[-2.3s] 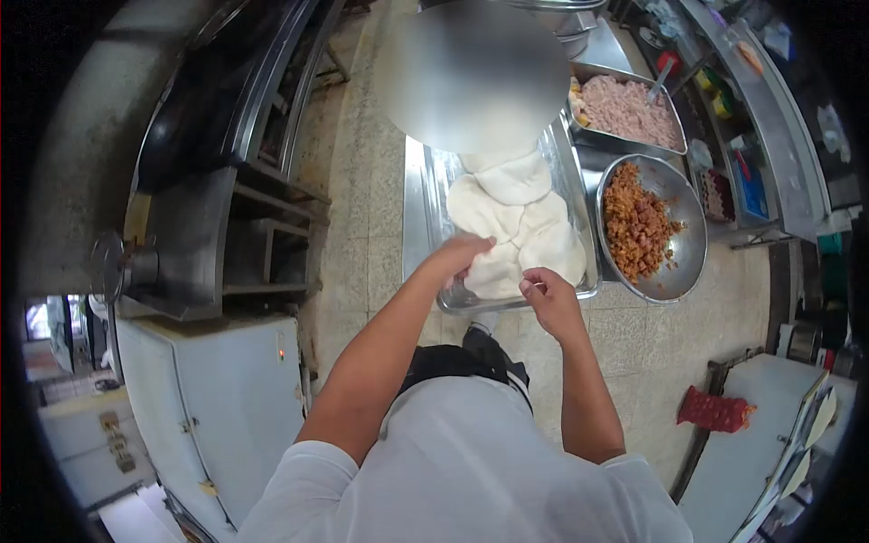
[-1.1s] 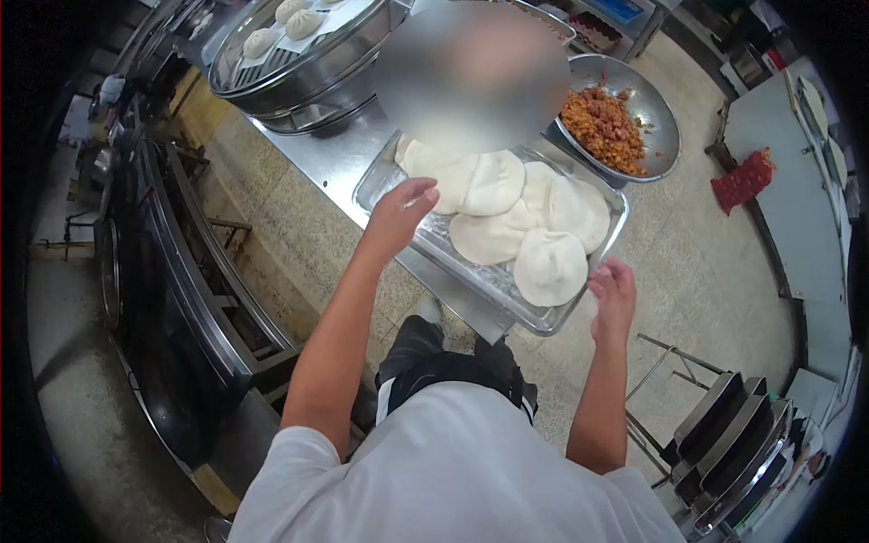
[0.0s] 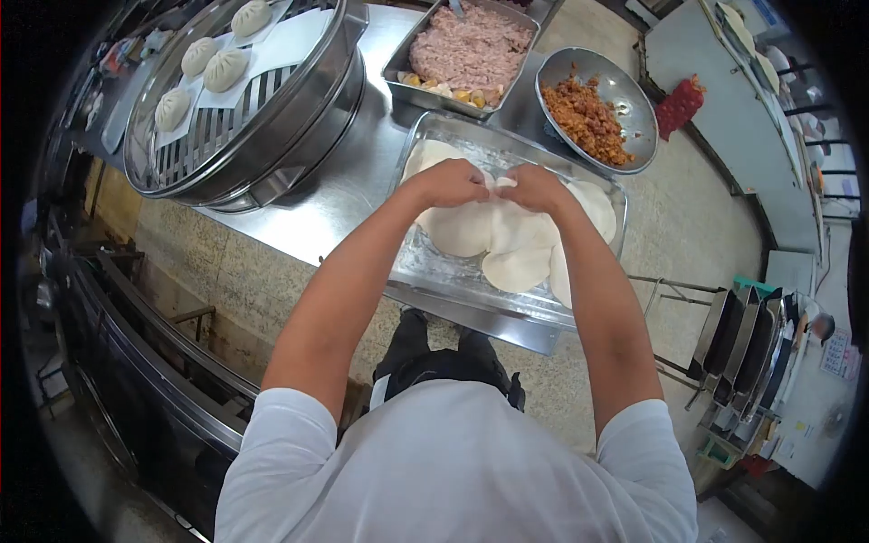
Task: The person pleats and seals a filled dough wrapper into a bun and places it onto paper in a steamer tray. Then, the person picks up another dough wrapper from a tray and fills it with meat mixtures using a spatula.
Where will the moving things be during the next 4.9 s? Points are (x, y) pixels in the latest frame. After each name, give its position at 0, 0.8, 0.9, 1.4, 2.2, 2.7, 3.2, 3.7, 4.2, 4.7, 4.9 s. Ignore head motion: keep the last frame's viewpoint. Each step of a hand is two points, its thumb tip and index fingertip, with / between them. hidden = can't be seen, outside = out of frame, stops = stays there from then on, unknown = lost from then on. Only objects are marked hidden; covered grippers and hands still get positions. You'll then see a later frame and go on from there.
round dough wrapper: (437, 155) (437, 155) (437, 155) (437, 155) (437, 155) (437, 155) (482, 204) (513, 208) (514, 163) (503, 162) (509, 215)
round dough wrapper: (459, 221) (460, 222) (462, 222) (459, 224) (455, 258) stops
round dough wrapper: (520, 228) (515, 230) (517, 237) (519, 245) (538, 193) (516, 178) stops
left hand: (484, 201)/(473, 198) (485, 203)/(481, 201) (475, 202)/(477, 204) (442, 192)/(458, 199) (463, 239)/(464, 216) (457, 195)/(445, 178) (474, 198)/(459, 197) (440, 206)/(442, 204) (439, 176)/(446, 177) (399, 146)/(457, 155) (398, 156)/(478, 157)
right hand: (498, 192)/(509, 181) (499, 214)/(514, 193) (511, 223)/(520, 203) (531, 240)/(536, 220) (560, 178)/(553, 161) (487, 225)/(490, 223) (493, 203)/(483, 204) (520, 202)/(514, 188) (556, 175)/(527, 156) (536, 153)/(524, 135) (544, 211)/(516, 199)

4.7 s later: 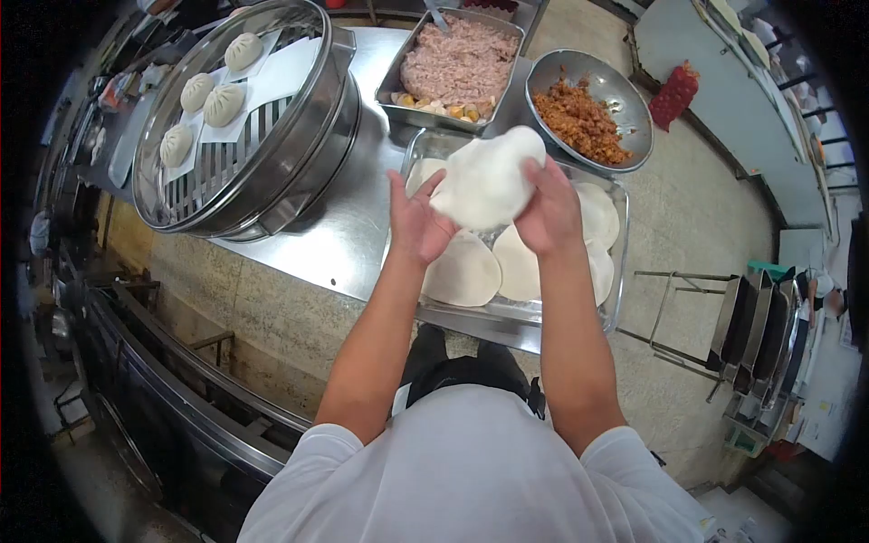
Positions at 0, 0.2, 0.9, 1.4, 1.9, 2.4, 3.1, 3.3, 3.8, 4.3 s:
round dough wrapper: (487, 181) (508, 232) (802, 369) (804, 282) (770, 99) (723, 12) outside outside outside outside
metal spatula: (437, 16) (437, 16) (437, 16) (437, 16) (437, 16) (437, 16) (437, 16) (437, 16) (440, 15) (518, 14)
left hand: (396, 169)/(454, 171) (394, 180)/(473, 173) (702, 293)/(708, 281) (712, 232)/(717, 227) (682, 94)/(679, 90) (671, 40)/(641, 23) (656, 38)/(602, 5) (660, 49)/(593, 32) (697, 60)/(667, 59) (711, 53)/(698, 62)
right hand: (526, 164)/(514, 147) (542, 219)/(515, 209) (728, 314)/(720, 290) (736, 247)/(724, 229) (713, 105)/(693, 86) (662, 26)/(641, 14) outside outside outside/(429, 3) outside

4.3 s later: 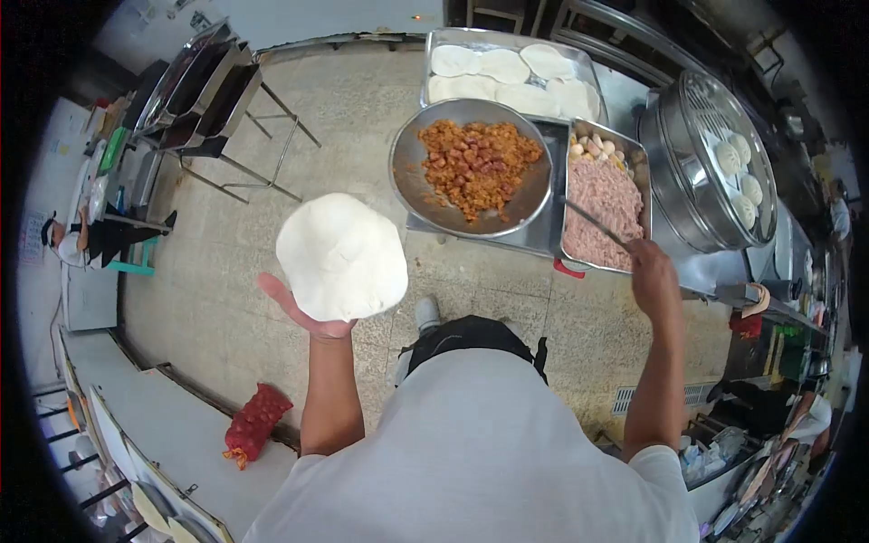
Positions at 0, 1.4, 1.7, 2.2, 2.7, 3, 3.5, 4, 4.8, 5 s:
round dough wrapper: (341, 257) (351, 264) (367, 266) (422, 253) (423, 258) (430, 261) (423, 264) (391, 271) (406, 267) (411, 262)
metal spatula: (597, 225) (499, 209) (495, 219) (467, 239) (457, 266) (493, 229) (459, 271) (521, 217) (498, 216) (489, 226)
left hand: (257, 285)/(316, 220) (280, 288)/(336, 235) (303, 266)/(351, 230) (388, 235)/(416, 217) (411, 246)/(426, 228) (413, 252)/(432, 233) (398, 257)/(418, 239) (359, 272)/(385, 249) (376, 264)/(403, 245) (387, 258)/(407, 240)
right hand: (640, 252)/(631, 243) (531, 217)/(524, 210) (527, 226)/(516, 219) (502, 254)/(488, 240) (508, 283)/(491, 271) (541, 243)/(528, 231) (515, 287)/(501, 276) (552, 224)/(543, 214) (535, 219)/(524, 214) (526, 231)/(513, 223)

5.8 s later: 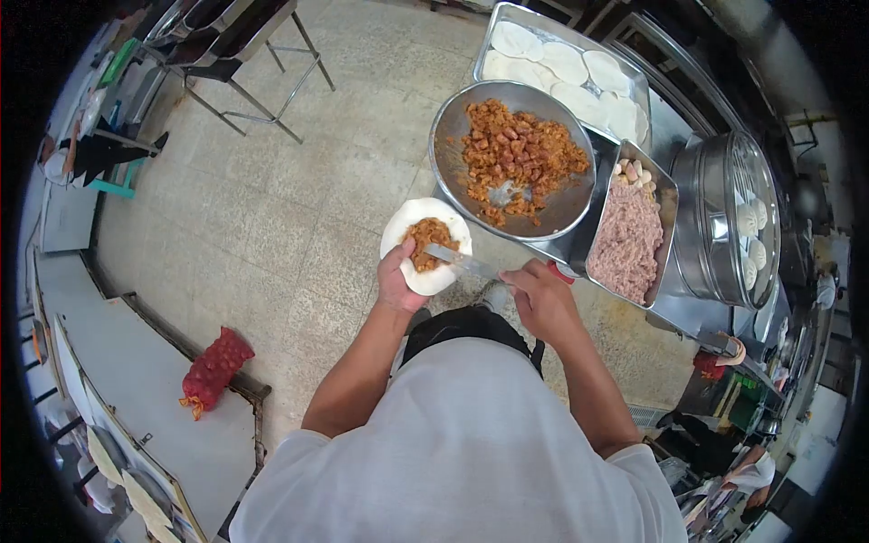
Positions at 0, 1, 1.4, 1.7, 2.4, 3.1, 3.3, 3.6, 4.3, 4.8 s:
round dough wrapper: (426, 246) (444, 257) (469, 250) (451, 256) (423, 215) (422, 252) (443, 264) (450, 261) (497, 227) (572, 262)
metal spatula: (464, 262) (546, 222) (530, 244) (482, 262) (540, 211) (564, 219) (555, 226) (517, 251) (557, 260) (671, 257)
left hand: (410, 241)/(429, 217) (401, 239)/(446, 227) (448, 232)/(473, 221) (428, 243)/(456, 225) (338, 212)/(418, 177) (363, 226)/(425, 213) (403, 240)/(446, 232) (415, 244)/(454, 229) (463, 209)/(497, 189) (544, 261)/(562, 225)
right hand: (523, 291)/(510, 278) (596, 240)/(585, 230) (578, 267)/(567, 253) (534, 295)/(524, 280) (587, 269)/(581, 250) (608, 233)/(603, 229) (609, 245)/(599, 239) (574, 285)/(562, 269) (590, 308)/(586, 290) (692, 289)/(687, 276)

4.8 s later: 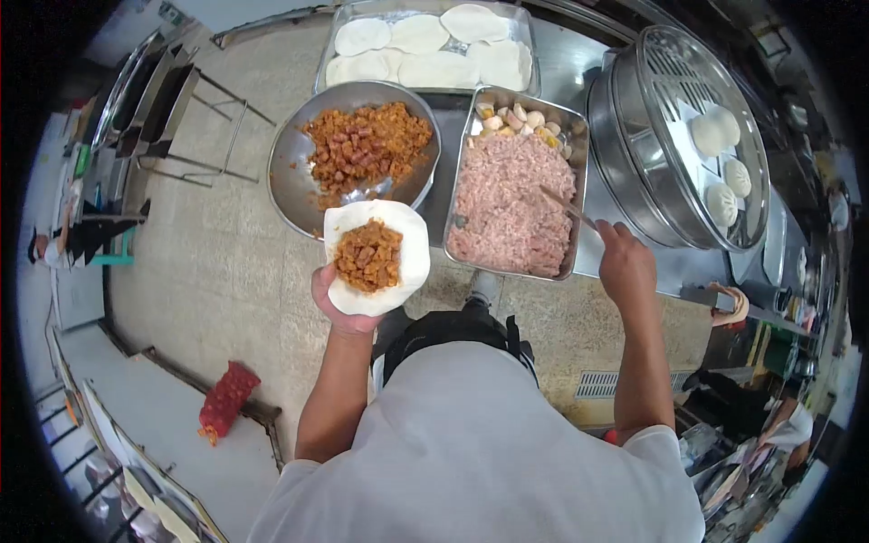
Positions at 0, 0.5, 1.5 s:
round dough wrapper: (376, 257) (381, 282) (446, 253)
metal spatula: (569, 208) (509, 249) (463, 265)
left hand: (322, 268)/(362, 220) (328, 296)/(366, 248) (399, 225)/(456, 210)
right hand: (610, 244)/(601, 228) (539, 261)/(532, 252) (516, 309)/(509, 291)

